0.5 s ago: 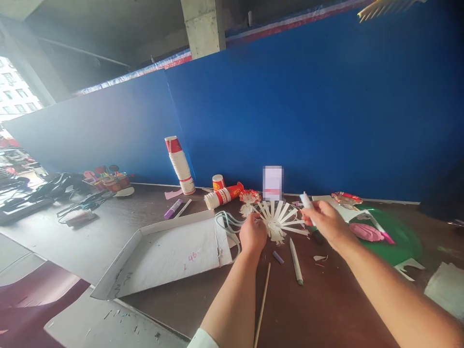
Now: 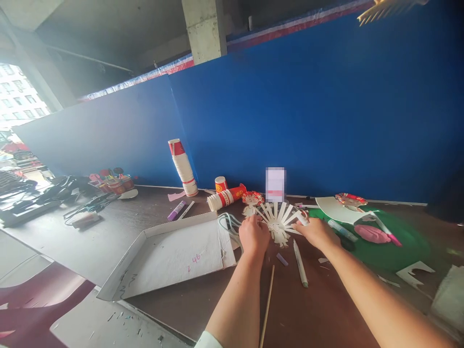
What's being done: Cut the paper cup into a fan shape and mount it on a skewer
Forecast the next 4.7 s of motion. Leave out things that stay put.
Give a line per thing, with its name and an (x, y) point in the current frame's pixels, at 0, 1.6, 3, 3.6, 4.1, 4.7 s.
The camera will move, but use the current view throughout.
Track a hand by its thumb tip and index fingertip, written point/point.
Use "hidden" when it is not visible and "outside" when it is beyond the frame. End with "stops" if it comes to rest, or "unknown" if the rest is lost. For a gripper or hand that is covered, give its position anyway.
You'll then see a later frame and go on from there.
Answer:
fan-cut paper cup: (278, 222) (291, 199) (278, 207) (274, 210) (279, 216) (280, 219)
white glue stick: (302, 219) (330, 196) hidden (307, 216) (297, 223) (294, 219)
left hand: (259, 223)/(262, 219) (273, 225)/(278, 222) (272, 217)/(275, 220) (266, 213)/(267, 212) (276, 214)/(276, 215) (276, 216)/(278, 217)
right hand: (293, 223)/(299, 227) (314, 191)/(315, 190) unknown

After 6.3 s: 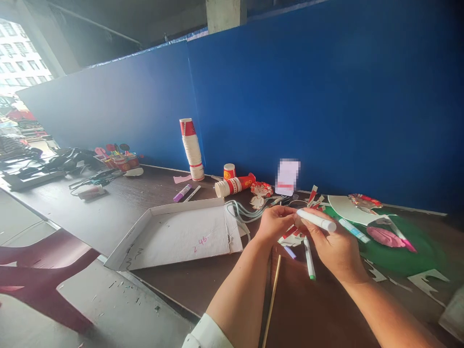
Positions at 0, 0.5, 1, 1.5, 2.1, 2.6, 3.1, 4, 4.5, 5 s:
fan-cut paper cup: (299, 221) (300, 223) (299, 222) (300, 223) (299, 223) (299, 223) (299, 223) (299, 224) (304, 219) (286, 202)
white glue stick: (316, 220) (315, 221) (314, 220) (314, 220) (314, 220) (316, 221) (316, 219) (317, 218) (342, 214) (327, 226)
left hand: (298, 216)/(299, 214) (302, 218)/(301, 216) (304, 216)/(305, 219) (300, 218)/(300, 218) (300, 219)/(301, 218) (299, 219)/(300, 218) (300, 220)/(301, 219) (298, 222)/(299, 220) (298, 214)/(296, 215) (275, 202)/(279, 200)
right hand: (306, 220)/(304, 210) (306, 220)/(303, 210) (305, 219)/(303, 208) (304, 220)/(303, 211) (304, 219)/(303, 210) (305, 220)/(303, 212) (307, 218)/(305, 210) (305, 219)/(305, 214) (349, 209)/(341, 216) (327, 224)/(330, 226)

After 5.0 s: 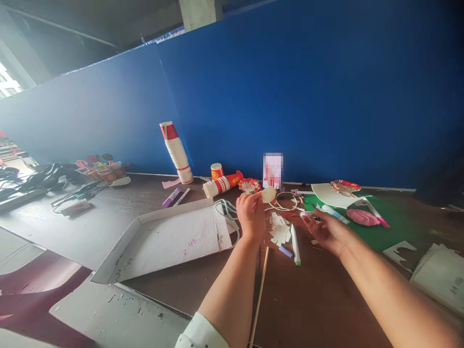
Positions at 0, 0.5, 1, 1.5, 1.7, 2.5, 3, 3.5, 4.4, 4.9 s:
fan-cut paper cup: (269, 195) (268, 196) (268, 196) (268, 196) (271, 197) (282, 205) (281, 208) (284, 213) (286, 217) (286, 218)
white glue stick: (307, 214) (295, 209) (295, 209) (295, 209) (295, 209) hidden hidden hidden hidden hidden
red and white paper figure cutout: (280, 229) (280, 229) (278, 229) (286, 216) (283, 217) (286, 188) (277, 191) (278, 195) (272, 199) (273, 199)
left hand: (259, 197)/(262, 194) (260, 198)/(263, 194) (260, 198)/(264, 195) (260, 198)/(264, 195) (262, 198)/(267, 196) (272, 205)/(276, 202) (275, 205)/(279, 206) (278, 207)/(280, 207) (285, 212)/(282, 210) (283, 212)/(282, 211)
right hand: (309, 212)/(312, 214) (292, 225)/(288, 226) (295, 237)/(286, 232) (294, 223)/(293, 221) (295, 218)/(291, 216) (296, 196)/(300, 194) (281, 199)/(283, 201) (286, 201)/(286, 205) (284, 203)/(286, 208) (286, 204)/(287, 209)

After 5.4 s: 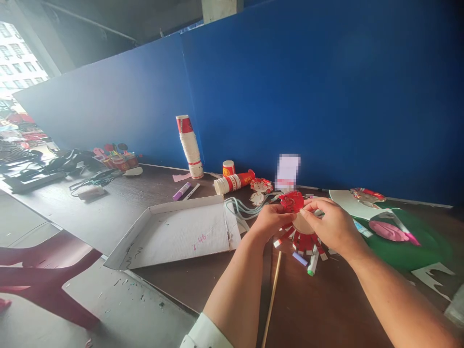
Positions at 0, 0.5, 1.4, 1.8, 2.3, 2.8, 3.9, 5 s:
fan-cut paper cup: (303, 223) (303, 224) (302, 224) (303, 224) (303, 223) (312, 205) (335, 208) (318, 212)
red and white paper figure cutout: (291, 202) (292, 202) (290, 201) (293, 201) (293, 200) (329, 216) (335, 236) (317, 240)
left hand: (298, 216)/(297, 215) (300, 216)/(297, 216) (301, 213)/(295, 215) (301, 212)/(295, 216) (305, 210)/(298, 213) (308, 213)/(314, 210) (317, 227)/(295, 210) (322, 229)/(312, 227)
right hand: (304, 209)/(305, 214) (304, 210)/(306, 215) (303, 207)/(300, 215) (300, 210)/(302, 215) (301, 209)/(303, 214) (346, 198)/(328, 211) (342, 216)/(338, 219) unknown

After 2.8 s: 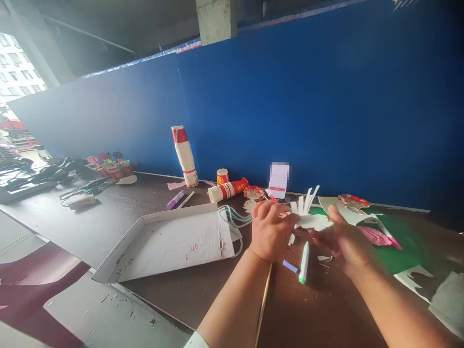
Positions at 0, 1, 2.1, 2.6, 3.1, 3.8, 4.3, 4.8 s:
fan-cut paper cup: (299, 212) (321, 214) (305, 219) (305, 221) (304, 220) (305, 220) (305, 220) (298, 219)
red and white paper figure cutout: (315, 222) (322, 242) (305, 246) (305, 245) (307, 247) (308, 244) (305, 245) (300, 245)
left hand: (295, 220)/(300, 217) (305, 233)/(285, 217) (309, 235)/(301, 234) (312, 239)/(301, 235) (310, 240)/(303, 234) (307, 246)/(303, 233) (305, 228)/(300, 228) (298, 224)/(294, 229)
right hand: (329, 205)/(315, 218) (327, 223)/(324, 226) unknown

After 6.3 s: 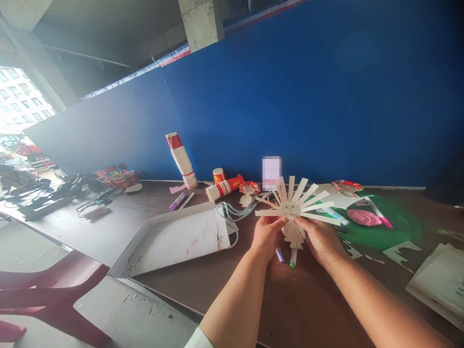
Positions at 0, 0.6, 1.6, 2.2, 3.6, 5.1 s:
fan-cut paper cup: (291, 209) (280, 214) (281, 217) (281, 219) (280, 216) (283, 214)
red and white paper figure cutout: (294, 234) (280, 235) (288, 238) (290, 237) (291, 228) (301, 227)
wooden skewer: hidden hidden (295, 307) (325, 300) (296, 248) (290, 247)
left hand: (289, 215)/(284, 214) (268, 210)/(264, 214) (267, 223)/(265, 222) (272, 229)/(267, 227) (269, 232)/(271, 232) (271, 232)/(276, 228)
right hand: (292, 214)/(288, 211) (293, 220)/(294, 218) (279, 270)/(277, 273) (312, 272)/(306, 270) (287, 239)/(285, 243) (287, 242)/(284, 245)

